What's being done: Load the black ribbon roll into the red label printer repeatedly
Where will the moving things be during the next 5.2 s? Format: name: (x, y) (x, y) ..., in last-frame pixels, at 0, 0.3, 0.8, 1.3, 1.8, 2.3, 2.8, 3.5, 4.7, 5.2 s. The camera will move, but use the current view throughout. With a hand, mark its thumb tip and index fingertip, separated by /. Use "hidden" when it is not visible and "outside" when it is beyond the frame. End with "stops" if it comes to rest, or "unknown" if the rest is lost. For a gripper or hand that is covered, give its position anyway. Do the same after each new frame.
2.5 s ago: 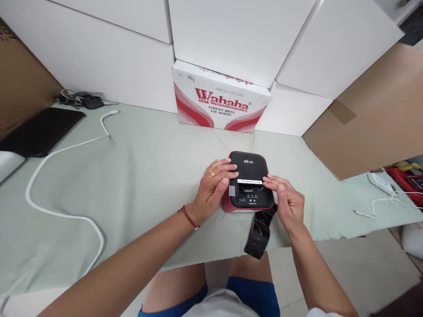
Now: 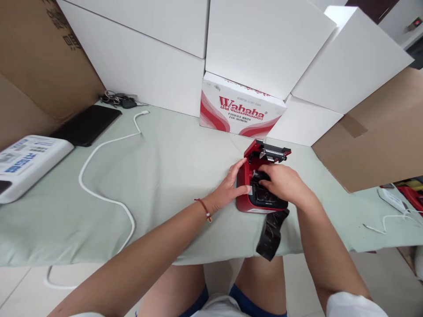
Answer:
black ribbon roll: (264, 181) (307, 198) (297, 220) stops
black ribbon roll: (274, 224) (274, 224) (277, 219) (270, 181) (264, 183) (259, 181) hidden hidden (264, 182) (263, 177)
left hand: (251, 187)/(247, 158) (251, 187)/(248, 158) (249, 186)/(248, 159) (251, 187)/(248, 158) (251, 187)/(248, 158) (252, 186)/(249, 160) (246, 185)/(249, 160) (251, 187)/(256, 182) (248, 188)/(247, 161) (248, 188)/(248, 160)
right hand: (264, 181)/(258, 176) (309, 193)/(305, 188) (282, 214)/(275, 207) (275, 182)/(264, 174) (260, 181)/(250, 176) (301, 168)/(297, 158) (300, 173)/(286, 165) (288, 189)/(280, 181) (266, 180)/(257, 176) (267, 180)/(261, 174)

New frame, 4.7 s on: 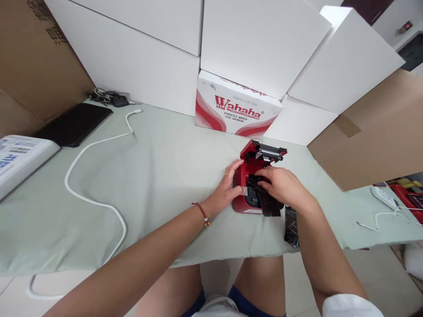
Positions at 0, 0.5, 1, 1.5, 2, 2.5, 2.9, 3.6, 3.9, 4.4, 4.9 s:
black ribbon roll: (291, 220) (291, 220) (291, 220) (296, 213) (322, 213) (260, 181) (259, 189) hidden hidden hidden hidden
black ribbon roll: (260, 183) (259, 179) (280, 222) (272, 228) stops
left hand: (244, 189)/(244, 161) (244, 189)/(245, 161) (244, 188)/(244, 161) (242, 189)/(244, 161) (243, 188)/(244, 161) (244, 189)/(245, 162) (257, 209)/(268, 197) (258, 213)/(272, 203) (246, 190)/(256, 179) (244, 190)/(251, 179) (245, 191)/(244, 162)
right hand: (263, 180)/(254, 176) (264, 181)/(258, 174) (283, 212)/(277, 208) (292, 205)/(285, 197) (317, 210)/(301, 198) (259, 177)/(249, 170) (262, 171)/(254, 171) (271, 186)/(261, 181) (272, 188)/(261, 181) (275, 195)/(263, 188) (274, 221)/(265, 210)

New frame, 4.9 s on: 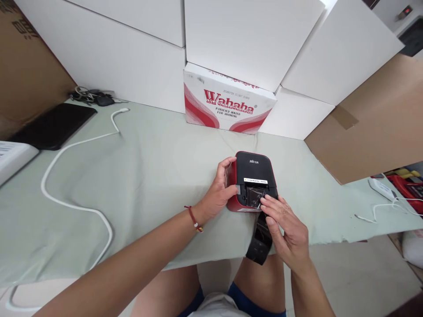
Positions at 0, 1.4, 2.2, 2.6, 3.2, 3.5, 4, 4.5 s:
black ribbon roll: hidden (302, 210) (282, 231) stops
black ribbon roll: (262, 231) (262, 231) (265, 181) (254, 176) (249, 178) stops
left hand: (238, 189)/(236, 159) (238, 187)/(238, 163) (239, 187)/(239, 163) (239, 187)/(239, 164) (237, 180)/(236, 163) (228, 168)/(229, 158) (233, 180)/(241, 164) (237, 179)/(246, 179)
right hand: (268, 219)/(258, 208) (310, 207)/(303, 205) (271, 183)/(262, 174) (255, 175)/(247, 169) (279, 196)/(271, 190) (293, 152)/(287, 141) (294, 179)/(277, 171) (280, 184)/(271, 178)

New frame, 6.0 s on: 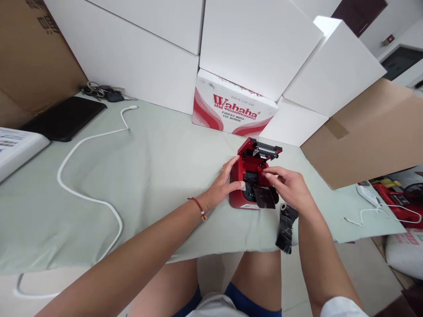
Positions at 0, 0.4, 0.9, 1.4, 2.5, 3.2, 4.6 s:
black ribbon roll: (288, 216) (288, 216) (288, 216) (291, 214) (257, 176) (257, 185) hidden
black ribbon roll: (252, 178) (257, 177) (291, 198) (269, 224) stops
left hand: (244, 183)/(240, 155) (244, 179)/(242, 157) (242, 178)/(242, 157) (242, 178)/(242, 157) (244, 179)/(243, 158) (257, 209)/(266, 194) (244, 181)/(252, 174)
right hand: (267, 174)/(262, 173) (256, 175)/(249, 168) (294, 200)/(287, 196) (289, 211)/(286, 204) (255, 174)/(246, 168) (271, 217)/(259, 206) (280, 180)/(270, 177)

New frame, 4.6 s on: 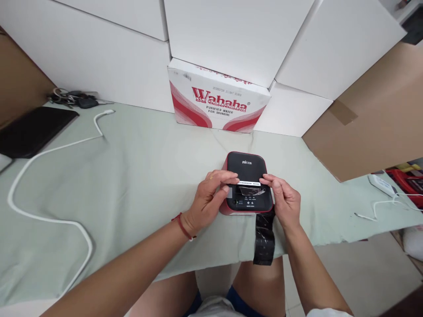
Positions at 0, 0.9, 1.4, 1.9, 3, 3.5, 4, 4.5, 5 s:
red and black label printer: (247, 183) (246, 180) (242, 179) (240, 181) (230, 178) (228, 176) (232, 175) (232, 179) (235, 178)
black ribbon roll: hidden (244, 183) (251, 182) (299, 188) (270, 223) stops
black ribbon roll: (265, 226) (265, 226) (265, 226) (265, 226) hidden (240, 173) (236, 179) hidden hidden
left hand: (228, 186)/(239, 178) (234, 190)/(226, 152) (234, 189)/(232, 157) (234, 188)/(231, 156) (234, 192)/(230, 157) (235, 191)/(231, 156) (233, 191)/(231, 157) (229, 189)/(233, 159) (224, 178)/(238, 179)
right hand: (274, 181)/(264, 177) (269, 220)/(255, 213) (251, 180)/(240, 174) (301, 192)/(303, 181) unknown

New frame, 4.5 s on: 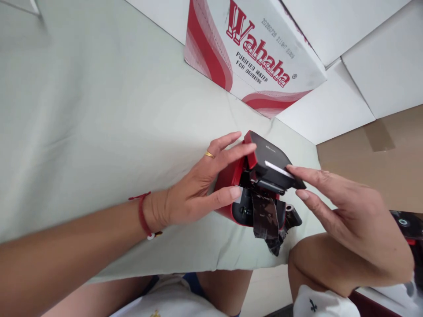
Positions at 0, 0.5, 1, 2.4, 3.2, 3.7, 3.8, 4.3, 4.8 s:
black ribbon roll: (291, 217) (291, 217) (291, 217) (291, 217) (291, 217) (291, 217) (291, 217) (291, 219) (326, 245)
black ribbon roll: hidden hidden hidden (259, 189) (259, 183) (302, 207) (319, 217) (254, 242) (254, 242)
left hand: (241, 193)/(259, 150) (240, 175)/(253, 179) (241, 196)/(250, 142) (237, 194)/(248, 148) (241, 195)/(251, 149) stops
right hand: (297, 195)/(284, 172) (289, 192)/(272, 185) (292, 236)/(265, 215) (261, 175)/(251, 173) (262, 180)/(251, 171) unknown

